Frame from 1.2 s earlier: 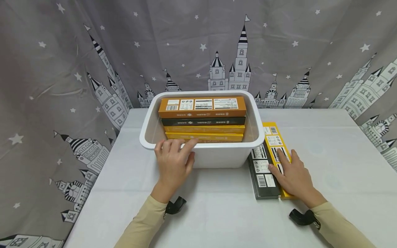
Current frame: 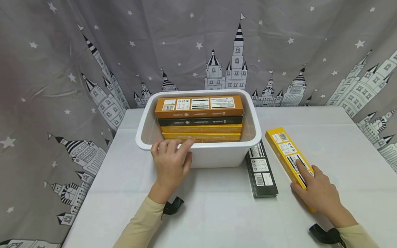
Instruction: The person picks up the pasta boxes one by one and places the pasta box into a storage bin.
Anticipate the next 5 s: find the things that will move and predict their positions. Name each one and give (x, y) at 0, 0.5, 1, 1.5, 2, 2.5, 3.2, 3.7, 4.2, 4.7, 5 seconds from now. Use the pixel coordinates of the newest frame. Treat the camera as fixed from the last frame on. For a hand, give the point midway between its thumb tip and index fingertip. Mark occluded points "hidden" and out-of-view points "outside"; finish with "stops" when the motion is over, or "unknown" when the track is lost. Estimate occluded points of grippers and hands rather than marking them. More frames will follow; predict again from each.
yellow pasta box: (294, 165) (294, 165) (294, 165) (301, 150) (302, 113) (273, 93) (221, 104) (206, 115) (198, 127) (196, 135) (194, 137)
right hand: (287, 171) (288, 171) (287, 169) (297, 152) (298, 117) (269, 98) (223, 108) (206, 117) (197, 129) (192, 138) (190, 138)

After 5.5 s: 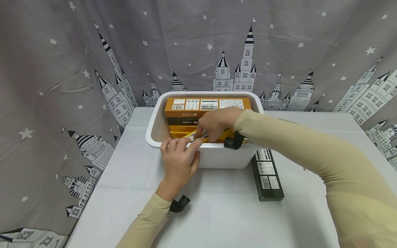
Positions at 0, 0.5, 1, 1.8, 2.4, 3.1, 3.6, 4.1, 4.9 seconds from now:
black pasta box: (265, 161) (265, 161) (265, 161) (265, 161) (265, 161) (265, 161) (265, 161) (266, 162) (277, 158)
right hand: (196, 140) (198, 138) (200, 136) (248, 124) (275, 129) (268, 143) (257, 157) (249, 163) (270, 163)

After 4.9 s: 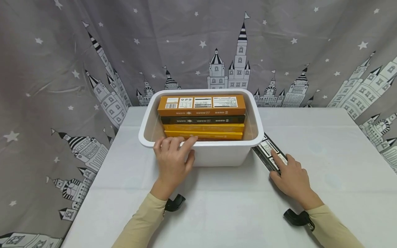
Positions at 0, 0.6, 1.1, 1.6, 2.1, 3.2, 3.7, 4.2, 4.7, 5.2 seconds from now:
black pasta box: (271, 156) (271, 155) (276, 150) (294, 123) (283, 94) (214, 113) (205, 129) (200, 132) (201, 134) (203, 136)
right hand: (264, 161) (263, 159) (268, 156) (292, 128) (283, 100) (222, 117) (201, 132) (194, 136) (196, 137) (199, 137)

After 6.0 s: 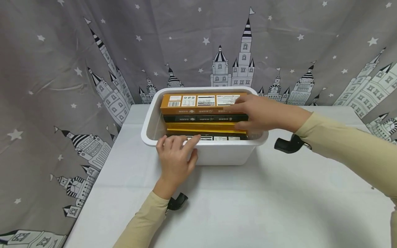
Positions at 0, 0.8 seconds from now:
right hand: (222, 120) (280, 133)

